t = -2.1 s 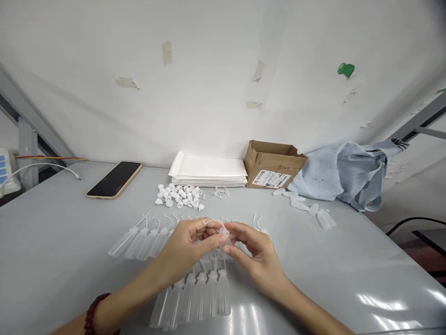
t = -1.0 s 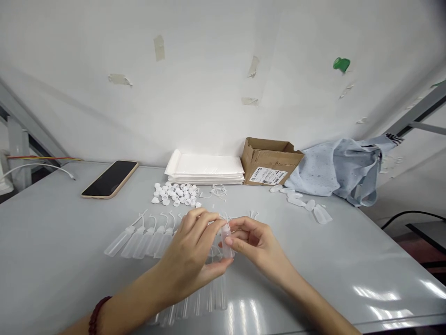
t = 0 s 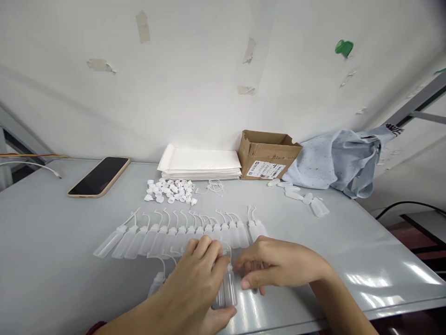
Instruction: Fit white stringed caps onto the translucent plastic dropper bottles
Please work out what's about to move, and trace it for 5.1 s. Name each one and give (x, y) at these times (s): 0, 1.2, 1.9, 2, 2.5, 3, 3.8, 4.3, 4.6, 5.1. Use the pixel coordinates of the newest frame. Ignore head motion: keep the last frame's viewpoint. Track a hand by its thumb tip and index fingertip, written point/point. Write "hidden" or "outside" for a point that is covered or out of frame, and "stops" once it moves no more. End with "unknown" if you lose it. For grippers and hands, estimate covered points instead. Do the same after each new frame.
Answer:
translucent dropper bottle: (318, 207) (318, 207) (318, 207) (318, 207) (318, 207) (318, 207) (318, 207) (297, 206) (282, 205) (250, 204)
left hand: (231, 306)/(227, 278) (231, 306)/(224, 277) (231, 303)/(223, 276) (232, 303)/(223, 276) (231, 302)/(221, 276) (232, 305)/(222, 276) (193, 190)/(194, 198) (199, 185)/(199, 190) (201, 194)/(200, 196) (211, 213)/(212, 214)
right hand: (240, 290)/(236, 286) (237, 286)/(239, 286) (237, 289)/(236, 285) (236, 289)/(238, 286) (237, 289)/(236, 284) (238, 285)/(237, 283) (282, 196)/(281, 201) (314, 206)/(312, 203) (313, 207)/(311, 201) (251, 207)/(250, 197)

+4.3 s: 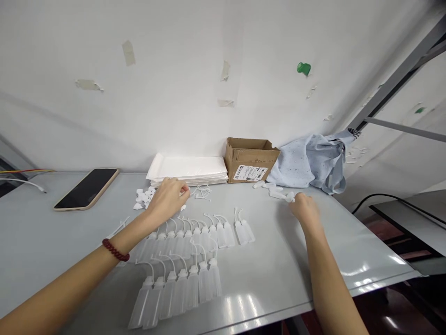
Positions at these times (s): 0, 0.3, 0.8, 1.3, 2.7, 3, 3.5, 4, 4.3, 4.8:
translucent dropper bottle: (276, 204) (261, 204) (232, 204) (207, 228) (205, 230) (210, 230) (214, 245) (220, 253) (225, 268) (227, 277)
white stringed cap: hidden hidden (202, 217) (202, 223) (210, 211) (212, 207) (219, 220) (224, 226) (226, 242) (228, 251)
left hand: (187, 190)/(187, 196) (186, 199)/(187, 201) (196, 216)/(197, 217) (199, 222)/(202, 226) (206, 240)/(211, 220) (212, 244)/(214, 217) (208, 246)/(220, 230) (216, 258)/(226, 237) (225, 282)/(229, 253) (230, 293)/(226, 271)
right hand: (295, 203)/(294, 201) (294, 204)/(293, 199) (235, 207)/(234, 198) (216, 237)/(209, 223) (214, 234)/(207, 216) (217, 233)/(209, 215) (221, 233)/(216, 232) (225, 247)/(221, 242) (227, 257)/(230, 263) (232, 265)/(238, 276)

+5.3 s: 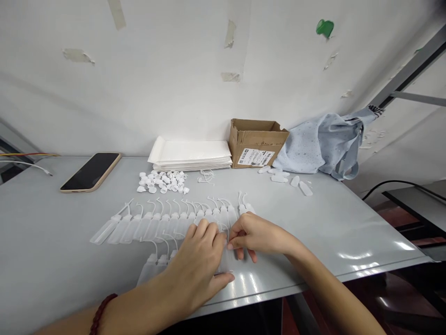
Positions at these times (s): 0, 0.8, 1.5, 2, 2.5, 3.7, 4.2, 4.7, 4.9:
translucent dropper bottle: hidden hidden hidden hidden (277, 180) (215, 204) (214, 205) (215, 208) (217, 209)
white stringed cap: hidden hidden hidden (194, 187) (198, 199) (207, 187) (202, 188) (200, 191) (200, 192)
left hand: (230, 275)/(223, 252) (224, 242)/(214, 220) (198, 180)/(197, 186) (194, 186)/(195, 192) (190, 195)/(191, 195) (202, 199)/(205, 195) (204, 201)/(206, 198) (207, 209)/(210, 207) (208, 213)/(210, 210)
right hand: (230, 248)/(238, 256) (236, 236)/(244, 245) (286, 178)/(283, 173) (283, 183)/(273, 176) (266, 176)/(264, 166) (221, 211)/(222, 205) (220, 213)/(221, 206) (220, 212)/(221, 208) (222, 208)/(218, 208)

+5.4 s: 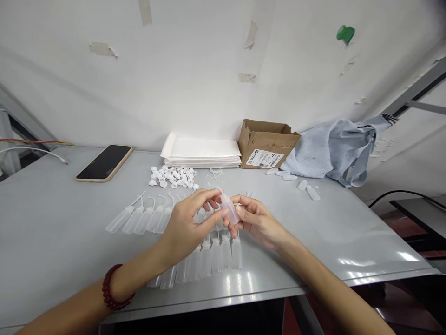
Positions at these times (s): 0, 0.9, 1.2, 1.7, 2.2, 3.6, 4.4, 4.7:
translucent dropper bottle: (231, 208) (236, 220) (243, 221) (254, 250) (247, 256) stops
white stringed cap: (220, 190) (233, 195) (240, 196) (254, 227) (247, 234) (243, 231) stops
left hand: (222, 209)/(224, 199) (231, 223)/(238, 204) (239, 227)/(245, 209) (254, 262)/(253, 240) (250, 267)/(242, 248) (249, 262)/(234, 234) (210, 172)/(213, 170) (216, 170)/(215, 176)
right hand: (236, 208)/(227, 209) (234, 210)/(231, 209) (243, 209)/(240, 214) (262, 252)/(267, 254) (253, 257)/(254, 250) (253, 255)/(257, 254) (286, 179)/(285, 181) (292, 180)/(287, 175)

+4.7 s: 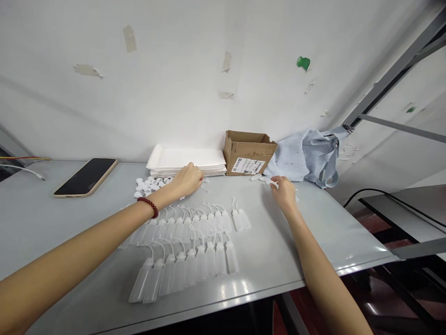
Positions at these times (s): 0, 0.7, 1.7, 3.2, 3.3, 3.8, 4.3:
translucent dropper bottle: hidden hidden (206, 211) (210, 211) (211, 211) (220, 215) (229, 224)
white stringed cap: hidden (199, 189) (195, 203) (203, 192) (203, 191) (217, 192) (227, 204)
left hand: (202, 179)/(201, 185) (194, 187)/(194, 189) (195, 201)/(198, 200) (207, 217)/(205, 198) (210, 222)/(209, 197) (214, 221)/(219, 206) (226, 232)/(229, 219)
right hand: (274, 185)/(269, 180) (254, 181)/(246, 176) (205, 215)/(199, 204) (211, 208)/(204, 203) (213, 206)/(204, 203) (220, 206)/(213, 206) (229, 217)/(230, 225)

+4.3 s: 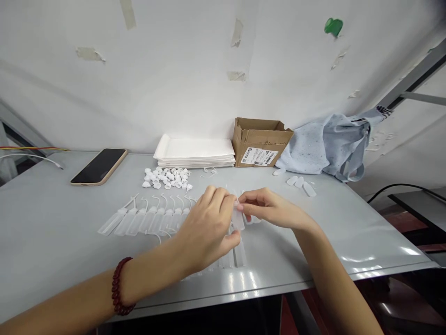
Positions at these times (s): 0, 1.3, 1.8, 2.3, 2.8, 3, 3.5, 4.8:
translucent dropper bottle: (237, 217) (255, 263) (256, 257) (248, 255) (248, 259) (248, 259) (247, 258) (253, 254)
white stringed cap: (235, 196) (251, 224) (253, 224) (246, 229) (243, 227) (243, 228) (244, 229) (247, 230)
left hand: (234, 225)/(237, 212) (251, 266)/(240, 252) (261, 268)/(247, 246) (251, 266)/(239, 251) (254, 270)/(240, 250) (253, 269)/(239, 253) (254, 270)/(240, 252) (203, 179)/(202, 184)
right hand: (237, 209)/(238, 218) (258, 222)/(263, 229) (258, 219)/(265, 228) (257, 235)/(266, 243) (250, 246)/(256, 251) (249, 247)/(257, 252) (251, 249)/(261, 251) (300, 179)/(294, 173)

